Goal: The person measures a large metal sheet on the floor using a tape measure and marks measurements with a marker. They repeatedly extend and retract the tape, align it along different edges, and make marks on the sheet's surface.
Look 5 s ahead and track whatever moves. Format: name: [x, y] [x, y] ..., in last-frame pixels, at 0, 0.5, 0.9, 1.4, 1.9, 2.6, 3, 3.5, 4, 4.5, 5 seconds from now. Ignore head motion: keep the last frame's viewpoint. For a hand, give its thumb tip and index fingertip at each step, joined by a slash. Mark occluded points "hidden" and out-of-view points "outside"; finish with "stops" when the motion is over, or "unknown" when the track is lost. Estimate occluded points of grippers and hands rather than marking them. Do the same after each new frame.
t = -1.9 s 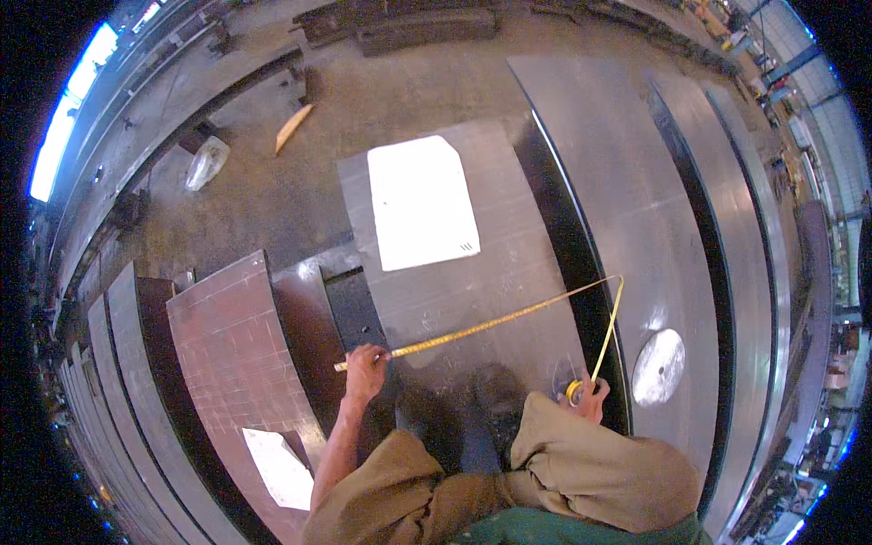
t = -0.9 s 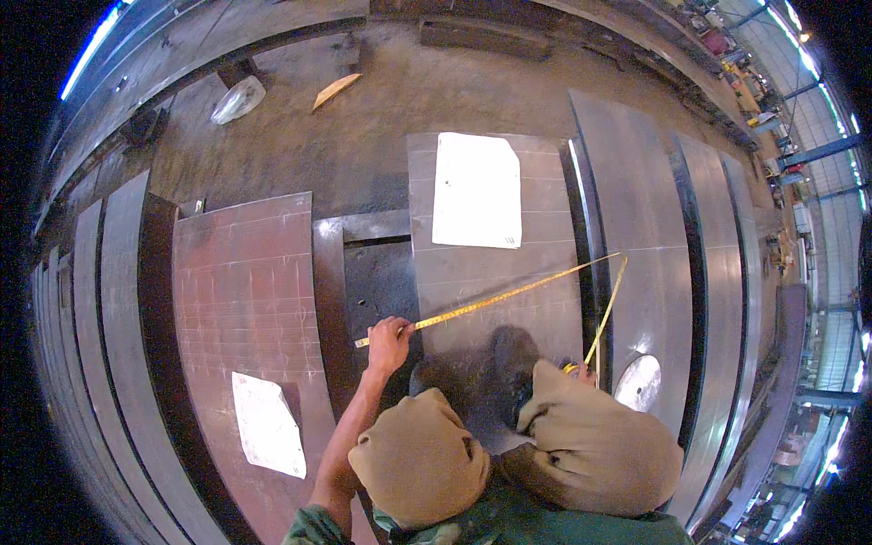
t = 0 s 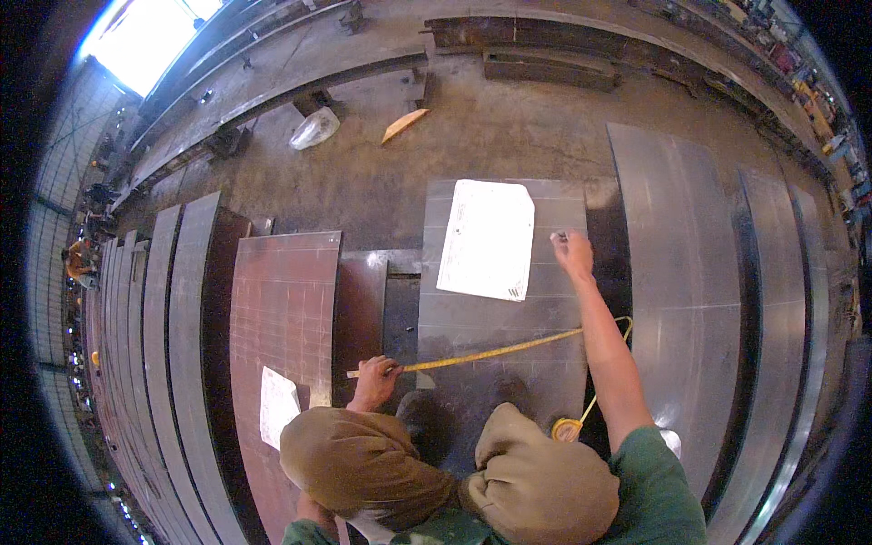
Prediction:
yellow tape measure: [518, 347] [497, 361] [506, 371] [518, 374] [524, 379] [526, 378] [520, 350] [520, 304] [526, 287] stops
stack of white papers: [486, 240] [472, 248] [472, 248] [556, 187] [636, 276] [662, 294] [652, 279] stops
left hand: [400, 368]/[395, 368] [385, 390]/[381, 389] [403, 380]/[399, 377] [414, 375]/[412, 374] [415, 379]/[412, 378] [404, 378]/[401, 375] [403, 345]/[402, 344] [415, 308]/[417, 307] [415, 300]/[417, 299] stops
right hand: [552, 237]/[563, 239] [506, 226]/[518, 224] [512, 226]/[524, 219] [595, 174]/[603, 173] [672, 273]/[678, 278] [697, 289]/[710, 292] [653, 354]/[670, 351] [549, 437]/[581, 417] [552, 424]/[573, 416] [547, 430]/[573, 414] [550, 424]/[577, 409]

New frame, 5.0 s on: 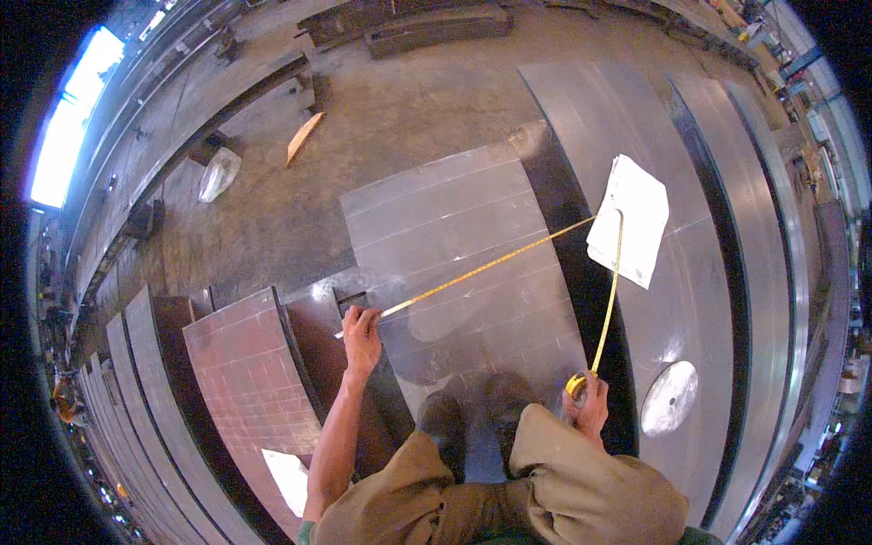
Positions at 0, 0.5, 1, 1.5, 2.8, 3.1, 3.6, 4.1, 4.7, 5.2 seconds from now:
yellow tape measure: [493, 263] [491, 254] [495, 237] [493, 243] [482, 250] [483, 248] [476, 252] [475, 251] [464, 252] [450, 254]
small white chalk marker: hidden hidden hidden hidden hidden hidden hidden hidden [506, 292] [400, 286]
left hand: [376, 318]/[377, 313] [380, 306]/[382, 301] [387, 280]/[387, 276] [395, 276]/[394, 274] [381, 284]/[379, 283] stops
right hand: [565, 396]/[587, 372] [561, 391]/[584, 367] [557, 381]/[582, 359] [587, 319]/[602, 299] [577, 217]/[573, 214] [580, 217]/[577, 214] [584, 215]/[580, 215] [580, 215]/[578, 208] [513, 298]/[508, 285] [401, 288]/[407, 283]

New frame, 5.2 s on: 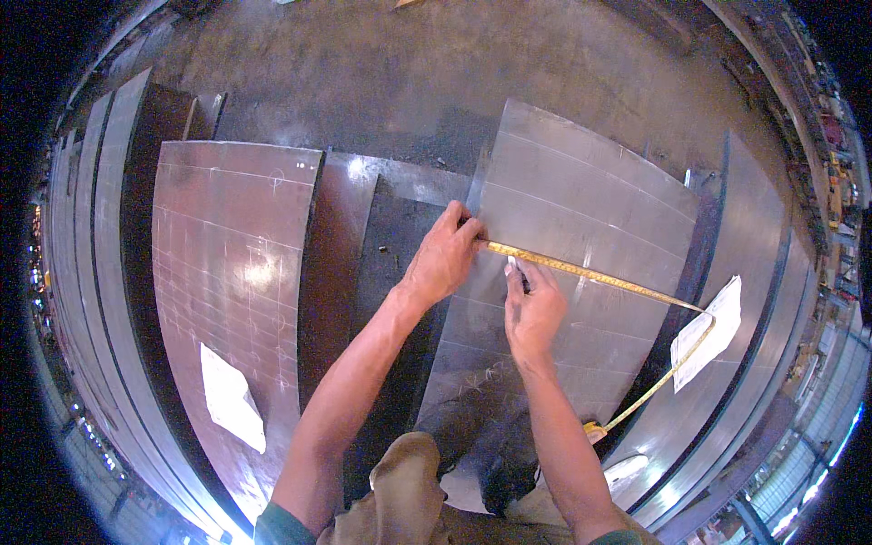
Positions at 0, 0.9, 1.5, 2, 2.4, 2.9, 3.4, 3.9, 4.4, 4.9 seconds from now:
small white chalk marker: [511, 262] [509, 259] [509, 259] [509, 258] [509, 263] [512, 341] [521, 273] [510, 258] [509, 258] [522, 335]
right hand: [515, 269]/[519, 262] [509, 267]/[515, 261] [509, 268]/[514, 259] [509, 268]/[513, 263] [509, 268]/[511, 264] [518, 340]/[522, 338] [524, 280]/[529, 275] [512, 264]/[515, 259] [509, 261]/[515, 259] [526, 338]/[535, 333]

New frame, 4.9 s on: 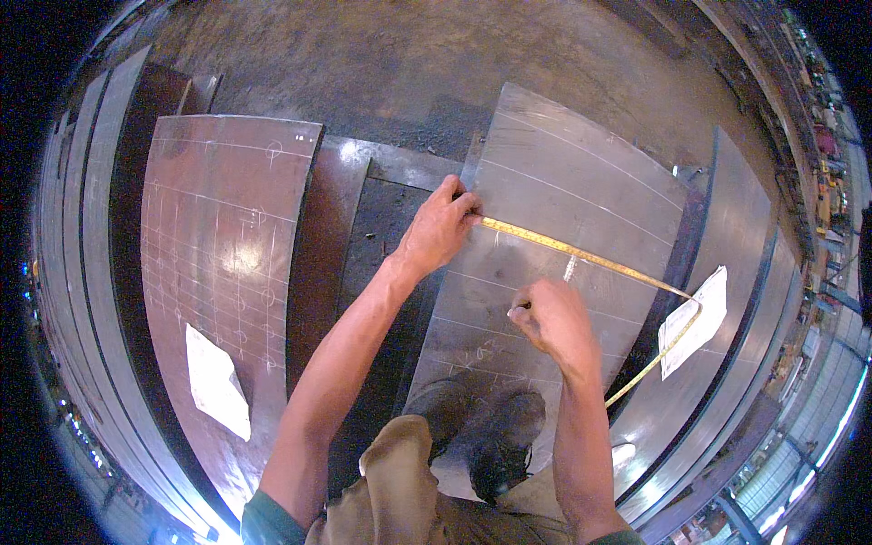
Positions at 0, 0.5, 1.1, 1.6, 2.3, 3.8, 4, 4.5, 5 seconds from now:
small white chalk marker: [514, 312] [613, 300] [682, 302] hidden hidden [588, 254] stops
left hand: [475, 218]/[475, 204] [471, 213]/[470, 202] [458, 211]/[459, 202] [440, 203]/[441, 196] [443, 201]/[441, 191] [470, 215]/[469, 208] stops
right hand: [518, 315]/[527, 310] [619, 305]/[624, 303] [675, 309]/[688, 301] [645, 350]/[638, 353] [655, 344]/[653, 351] [594, 254]/[594, 251] [592, 252]/[593, 248] stops

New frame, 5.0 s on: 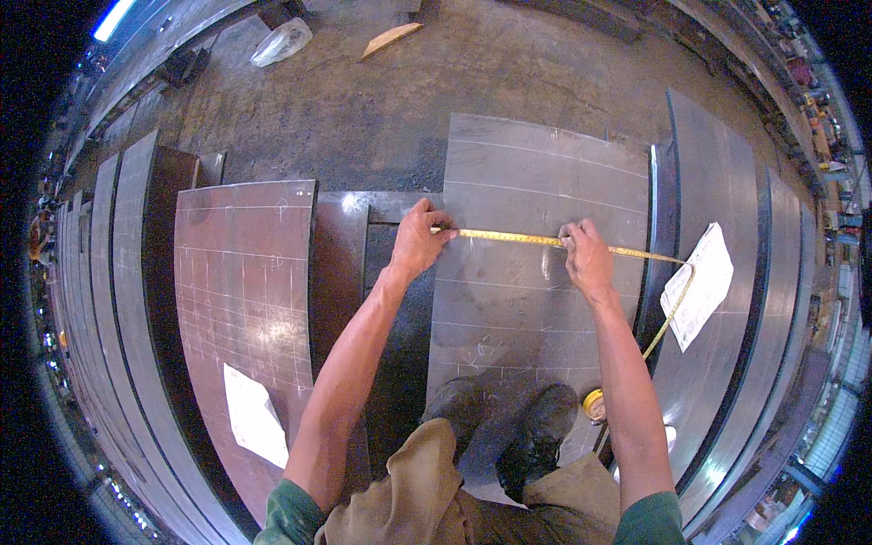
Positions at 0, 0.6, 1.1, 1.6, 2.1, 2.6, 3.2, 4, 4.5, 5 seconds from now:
yellow tape measure: [549, 241] [549, 240] [550, 241] [543, 241] [553, 242] [554, 243] [555, 242] [568, 245] [573, 245] [581, 248]
small white chalk marker: [564, 241] [564, 240] [565, 241] [548, 247] [524, 247] [523, 246] [528, 300] [642, 263] [649, 262] [604, 273]
right hand: [568, 243]/[566, 235] [567, 240]/[568, 234] [568, 239]/[570, 235] [546, 259]/[554, 244] [528, 253]/[531, 248] [525, 252]/[529, 248] [532, 290]/[544, 286] [649, 266]/[657, 259] [651, 263]/[657, 246] [609, 276]/[620, 260]

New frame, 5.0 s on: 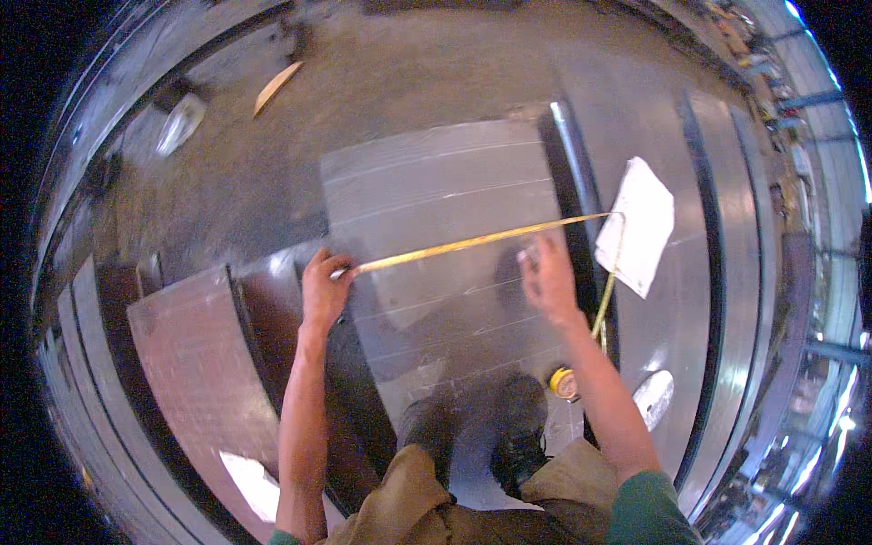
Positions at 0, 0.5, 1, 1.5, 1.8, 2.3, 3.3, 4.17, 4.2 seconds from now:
yellow tape measure: [490, 238] [499, 234] [496, 234] [492, 234] [479, 237] [472, 243] stops
small white chalk marker: [522, 256] [512, 296] [546, 242] [529, 233] [529, 230] [531, 229] [526, 227] [519, 233] [516, 235]
right hand: [529, 256]/[535, 237] [512, 299]/[513, 288] [548, 247]/[551, 233] [530, 233]/[531, 220] [532, 229]/[533, 220] [532, 230]/[530, 221] [530, 229]/[527, 218] [515, 236]/[525, 222] [510, 242]/[520, 227]

